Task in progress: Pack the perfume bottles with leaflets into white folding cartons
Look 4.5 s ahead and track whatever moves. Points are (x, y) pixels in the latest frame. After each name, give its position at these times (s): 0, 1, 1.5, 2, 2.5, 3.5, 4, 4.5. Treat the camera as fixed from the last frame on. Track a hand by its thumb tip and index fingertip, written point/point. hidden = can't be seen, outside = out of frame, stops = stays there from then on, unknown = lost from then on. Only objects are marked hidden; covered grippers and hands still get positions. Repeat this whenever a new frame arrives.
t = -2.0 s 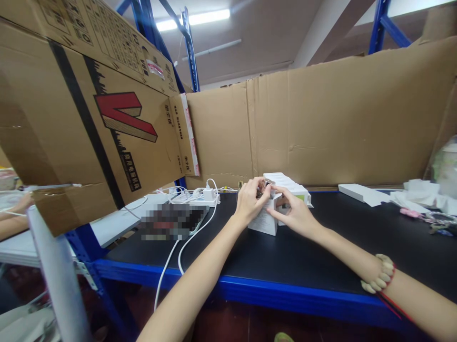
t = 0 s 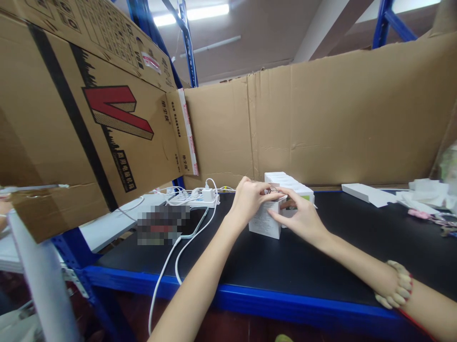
white folding carton: (265, 217) (266, 214) (266, 232) (271, 229) (274, 221) (262, 218) stops
left hand: (284, 191)/(273, 197) (268, 174)/(265, 190) (231, 188)/(227, 204) (244, 237)/(252, 203) (259, 234)/(264, 220) (255, 231)/(252, 211) (254, 228)/(250, 219) (256, 227)/(248, 223)
right hand: (270, 211)/(271, 191) (270, 214)/(270, 196) (275, 240)/(284, 238) (275, 236)/(282, 233) (277, 226)/(271, 212) (267, 214)/(273, 224) (265, 216)/(273, 228) (266, 217)/(268, 223)

